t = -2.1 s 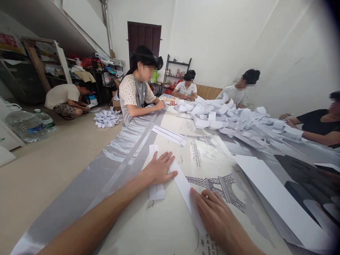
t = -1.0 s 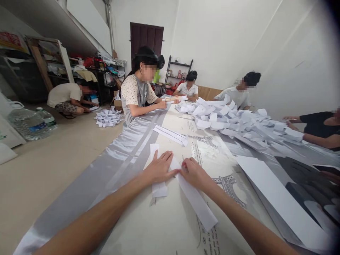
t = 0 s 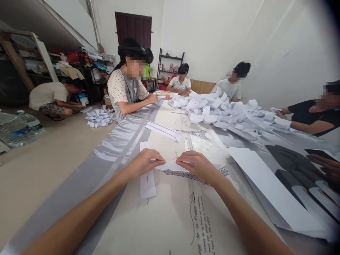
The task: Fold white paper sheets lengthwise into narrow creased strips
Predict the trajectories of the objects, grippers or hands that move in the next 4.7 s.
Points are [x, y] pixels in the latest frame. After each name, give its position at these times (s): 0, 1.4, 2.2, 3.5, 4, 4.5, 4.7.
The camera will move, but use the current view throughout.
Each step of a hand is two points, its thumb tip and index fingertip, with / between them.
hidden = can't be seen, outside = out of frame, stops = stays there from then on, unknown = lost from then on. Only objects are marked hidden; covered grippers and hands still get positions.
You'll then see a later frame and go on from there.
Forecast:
white paper strip being folded: [183, 168] [181, 146] [187, 187] [186, 188] [187, 188] stops
left hand: [166, 162]/[165, 166] [157, 152]/[155, 160] [166, 169]/[169, 168] stops
right hand: [179, 161]/[177, 167] [203, 143]/[204, 145] [177, 163]/[170, 154] [181, 166]/[177, 172] [181, 166]/[174, 162] [173, 167]/[169, 166] [171, 169]/[164, 159]

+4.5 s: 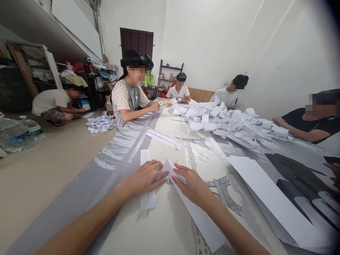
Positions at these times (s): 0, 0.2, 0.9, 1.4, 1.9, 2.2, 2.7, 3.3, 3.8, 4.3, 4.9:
left hand: [166, 180]/[170, 177] [166, 181]/[169, 178] [163, 178]/[168, 175] [162, 175]/[164, 174] [166, 174]/[170, 170] [165, 175]/[169, 172] [164, 174]/[169, 170] [180, 181]/[172, 172] [179, 181]/[173, 168] [179, 182]/[171, 165] [181, 182]/[171, 165]
right hand: [174, 176]/[170, 175] [172, 179]/[165, 168] [172, 186]/[165, 172] [172, 188]/[165, 173] [173, 188]/[167, 173] [173, 189]/[167, 173] [176, 186]/[168, 172] [201, 217]/[188, 199] [207, 219]/[193, 209] [209, 227]/[192, 210] [209, 231]/[193, 210]

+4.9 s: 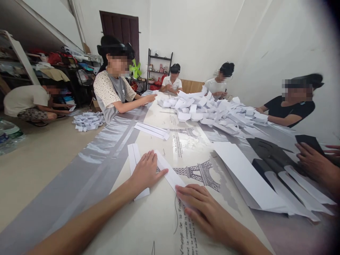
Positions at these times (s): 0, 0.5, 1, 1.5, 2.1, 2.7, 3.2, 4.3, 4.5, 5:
white paper strip being folded: [176, 182] [175, 181] [177, 182] [175, 180] [174, 181] [176, 183] [172, 182] [176, 159] [173, 146] [175, 156]
left hand: [167, 170]/[158, 155] [166, 170]/[157, 155] [167, 170]/[157, 155] [167, 169]/[158, 155] [162, 162]/[157, 155] [158, 160]/[157, 162] [158, 165]/[160, 167] [154, 162]/[154, 166] [154, 156]/[154, 163] [168, 175]/[169, 180]
right hand: [188, 207]/[175, 192] [182, 209]/[171, 188] [199, 250]/[194, 214] [176, 183]/[170, 176] [175, 182]/[169, 181] [168, 177]/[158, 171] [169, 180]/[160, 175] [177, 157]/[167, 154] [187, 146]/[188, 132] [176, 151]/[174, 155]

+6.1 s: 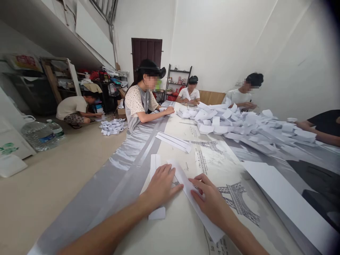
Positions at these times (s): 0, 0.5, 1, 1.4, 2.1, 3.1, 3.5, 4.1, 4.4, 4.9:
left hand: [181, 186]/[177, 173] [181, 185]/[178, 171] [175, 176]/[180, 170] [174, 179]/[178, 173] [175, 178]/[176, 170] [181, 178]/[175, 167] [181, 177]/[175, 163] [184, 182]/[176, 165] [186, 184]/[176, 165] [186, 184]/[176, 164]
right hand: [194, 189]/[186, 182] [186, 195]/[180, 176] [188, 198]/[177, 179] [189, 199]/[177, 180] [188, 199]/[177, 180] [196, 216]/[184, 193] [204, 224]/[191, 198] [210, 239]/[202, 209] [213, 251]/[211, 218] [212, 233]/[203, 226]

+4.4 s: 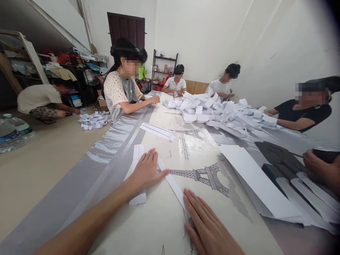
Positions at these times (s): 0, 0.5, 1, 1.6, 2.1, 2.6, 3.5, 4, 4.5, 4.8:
white paper strip being folded: [173, 184] [174, 185] [170, 179] [171, 183] [171, 182] [172, 179] [173, 175] [164, 177] [166, 178] [165, 182]
creased white paper strip: [138, 174] [138, 174] [138, 174] [138, 174] [138, 174] [138, 174] [138, 174] [138, 174] [137, 171] [147, 177]
left hand: [168, 170]/[159, 154] [169, 171]/[160, 153] [163, 163]/[159, 152] [161, 165]/[161, 157] [161, 165]/[158, 153] [159, 164]/[155, 156] [154, 153]/[152, 145] [146, 143]/[142, 141] [149, 157]/[149, 150] [160, 165]/[160, 159]
right hand: [189, 223]/[186, 197] [188, 209]/[181, 205] [175, 186]/[166, 180] [175, 185]/[168, 183] [197, 227]/[187, 216] [173, 179]/[172, 179] [178, 178]/[180, 176] [167, 185]/[173, 187] [168, 182]/[163, 169] [167, 186]/[162, 183]

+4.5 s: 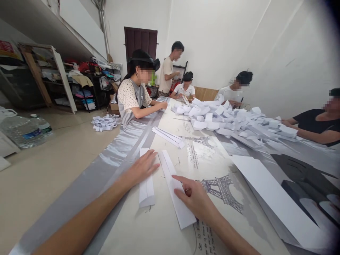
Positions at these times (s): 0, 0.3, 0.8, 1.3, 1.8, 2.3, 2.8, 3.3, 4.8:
white paper strip being folded: [175, 186] [174, 191] [170, 192] [170, 189] stops
creased white paper strip: [146, 176] [155, 183] stops
left hand: [158, 163]/[158, 155] [169, 171]/[169, 165] stops
right hand: [177, 190]/[172, 177] [176, 195]/[170, 191] [174, 245]/[170, 219] [175, 225]/[168, 228] [171, 221]/[167, 227] [168, 214]/[168, 218] [167, 214]/[169, 206] [168, 211]/[168, 213] [181, 242]/[164, 219]

